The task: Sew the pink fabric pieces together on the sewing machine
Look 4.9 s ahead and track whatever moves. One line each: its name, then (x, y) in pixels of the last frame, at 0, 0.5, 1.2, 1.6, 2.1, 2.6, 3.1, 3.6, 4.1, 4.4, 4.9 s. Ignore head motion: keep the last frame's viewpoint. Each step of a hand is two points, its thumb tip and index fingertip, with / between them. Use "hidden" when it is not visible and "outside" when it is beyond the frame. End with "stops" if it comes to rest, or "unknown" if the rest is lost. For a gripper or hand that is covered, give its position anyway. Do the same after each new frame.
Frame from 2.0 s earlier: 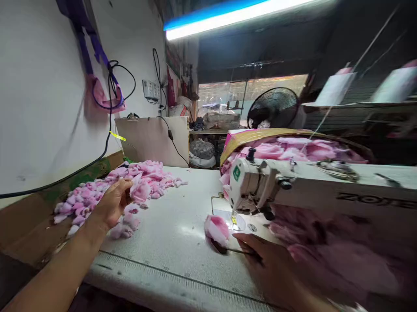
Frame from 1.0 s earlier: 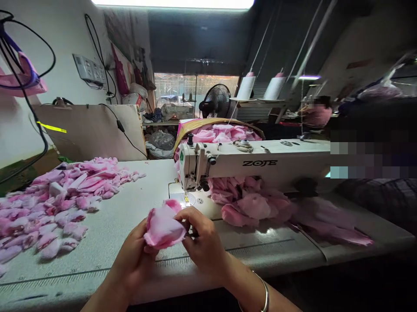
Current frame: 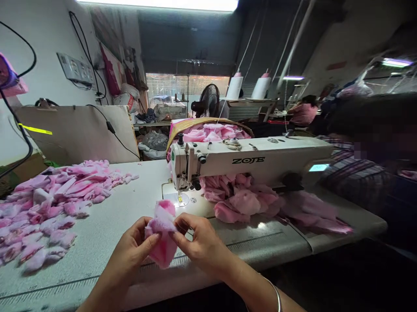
pink plush fabric piece: (162, 240) (165, 256) (169, 211) (172, 211) (172, 211) (171, 211) (170, 211) (172, 210) (176, 202) stops
metal tweezers: (186, 231) (186, 234) (178, 231) (179, 231) (184, 216) (183, 206) (182, 204) (184, 206) (189, 201) stops
left hand: (162, 231)/(162, 228) (174, 243)/(175, 245) (170, 215)/(174, 215) (168, 213)/(177, 211) (174, 216)/(178, 210) (171, 216)/(178, 211) (171, 218)/(179, 212) (173, 216)/(182, 212) (176, 213)/(186, 203) stops
right hand: (174, 233)/(177, 237) (176, 242)/(178, 240) (190, 224)/(179, 222) (194, 225)/(182, 224) (185, 218)/(181, 210) (191, 210)/(183, 201) (197, 207)/(190, 205) (199, 209)/(193, 213) (204, 200)/(196, 201) stops

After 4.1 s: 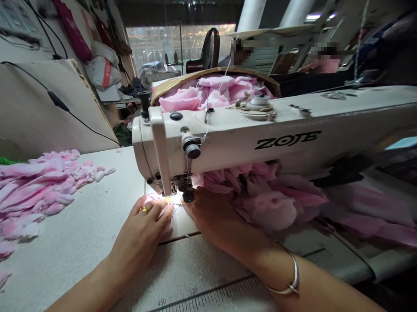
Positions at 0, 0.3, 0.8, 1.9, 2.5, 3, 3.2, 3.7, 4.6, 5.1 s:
small pale pink fabric tab: hidden hidden hidden hidden hidden (67, 199) (96, 208) (152, 217) (154, 217) (159, 214)
metal tweezers: (179, 205) (179, 205) (180, 206) (174, 215) (172, 218) (172, 219) (168, 217) (173, 218) (170, 218) (174, 217)
left hand: (161, 223)/(175, 207) (163, 220)/(176, 207) (163, 220)/(176, 208) (78, 196)/(91, 199) (49, 201)/(62, 200) (72, 197)/(75, 203) (100, 207)/(98, 217) (161, 222)/(163, 222) (150, 216)/(154, 208) (150, 220)/(155, 209)
right hand: (200, 203)/(189, 204) (198, 201)/(190, 206) (198, 202)/(187, 203) (178, 220)/(179, 213) (177, 225)/(176, 217) (175, 224)/(174, 221) (174, 221)/(169, 218) (171, 220)/(166, 218) (171, 219)/(166, 219) (174, 217)/(170, 220)

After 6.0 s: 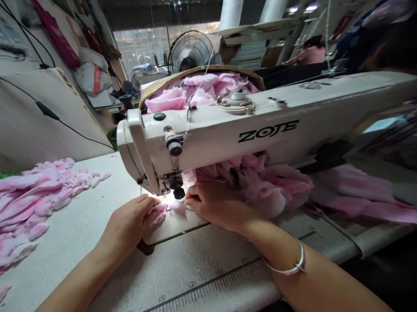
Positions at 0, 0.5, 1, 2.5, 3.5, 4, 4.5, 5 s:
small pale pink fabric tab: (177, 207) (176, 206) (167, 211) hidden hidden hidden hidden hidden
metal tweezers: (184, 201) (186, 200) (174, 208) (175, 206) (173, 200) (174, 200) (176, 201) (173, 210)
left hand: (161, 211)/(161, 208) (157, 210)/(160, 207) (157, 211)/(157, 212) (158, 212)/(162, 211) (165, 219)/(172, 211) (165, 217)/(169, 211) (160, 209)/(165, 208) (160, 205)/(157, 209)
right hand: (188, 201)/(192, 208) (187, 202)/(192, 208) (176, 209)/(179, 212) (179, 200)/(177, 201) (181, 197)/(181, 201) (180, 200)/(183, 201) (180, 198)/(184, 201) (193, 213)/(185, 219)

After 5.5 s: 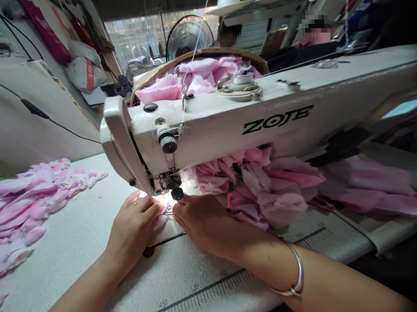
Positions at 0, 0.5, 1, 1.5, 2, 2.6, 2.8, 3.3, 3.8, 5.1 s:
pink plush fabric piece: (160, 215) (161, 214) (161, 212) (154, 205) (150, 204) (155, 205) (153, 203) (158, 210) (162, 209) (158, 210)
metal tweezers: (171, 212) (174, 207) (173, 207) (174, 202) (174, 202) (174, 200) (174, 199) (173, 198) (173, 199) (175, 204)
left hand: (160, 209)/(163, 209) (159, 209)/(163, 209) (163, 210)/(164, 207) (161, 217)/(170, 208) (158, 219)/(170, 209) (160, 214)/(170, 206) (159, 214)/(169, 206) (153, 201)/(153, 205) (155, 199)/(151, 206) (154, 205)/(156, 206)
right hand: (186, 214)/(181, 216) (180, 204)/(181, 206) (184, 204)/(183, 208) (180, 200)/(184, 203) (181, 199)/(182, 202) (182, 196)/(181, 202) (181, 196)/(180, 202) (182, 197)/(180, 203) (178, 196)/(182, 201) (182, 203)/(179, 203)

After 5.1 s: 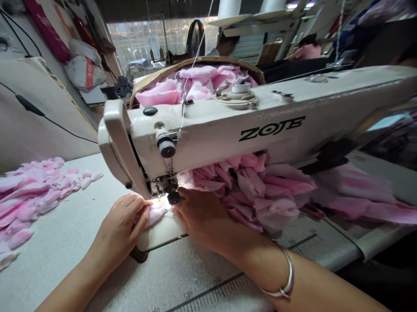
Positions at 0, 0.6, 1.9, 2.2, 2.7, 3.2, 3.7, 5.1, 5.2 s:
pink plush fabric piece: (153, 213) (157, 209) (153, 208) (151, 206) (149, 204) (149, 202) (148, 203) (149, 213) (150, 211)
metal tweezers: (171, 207) (166, 210) (169, 209) (167, 204) (169, 202) (168, 198) (169, 205) (166, 208) (165, 207)
left hand: (149, 208)/(151, 209) (154, 212)/(155, 213) (156, 217)/(162, 214) (157, 221)/(163, 214) (154, 224)/(163, 220) (154, 222)/(164, 213) (155, 226)/(168, 213) (152, 217)/(152, 210) (153, 217)/(151, 208)
right hand: (178, 207)/(175, 207) (183, 217)/(172, 220) (177, 211)/(181, 216) (176, 203)/(178, 205) (183, 203)/(182, 209) (179, 198)/(180, 203) (176, 203)/(179, 207) (175, 206)/(173, 208) (174, 205)/(173, 208)

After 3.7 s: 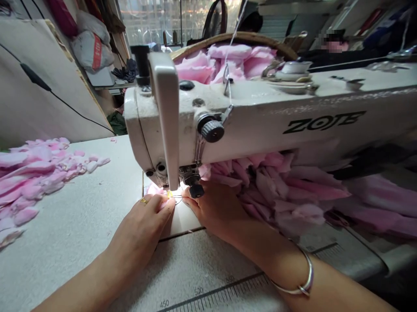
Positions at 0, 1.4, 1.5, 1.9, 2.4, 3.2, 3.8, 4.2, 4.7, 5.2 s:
pink plush fabric piece: (158, 193) (159, 203) (161, 202) (162, 201) (160, 199) (165, 202) (167, 199) (168, 199) (166, 199) (162, 195)
metal tweezers: (180, 197) (178, 200) (177, 199) (178, 202) (184, 199) (178, 205) (178, 205) (181, 203) (177, 204) (179, 201)
left hand: (164, 217)/(178, 205) (163, 208)/(163, 200) (163, 208)/(162, 198) (151, 204)/(157, 207) (164, 201)/(164, 201) (163, 204)/(167, 204) (163, 204)/(166, 205) (162, 205)/(167, 205) (164, 206)/(170, 205) (161, 211)/(176, 208)
right hand: (187, 196)/(190, 200) (188, 199)/(184, 200) (187, 198)/(184, 201) (189, 203)/(184, 204) (192, 198)/(189, 199) (198, 210)/(185, 210) (200, 211)/(187, 211) (196, 207)/(194, 212) (196, 208)/(186, 209) (190, 202)/(190, 205)

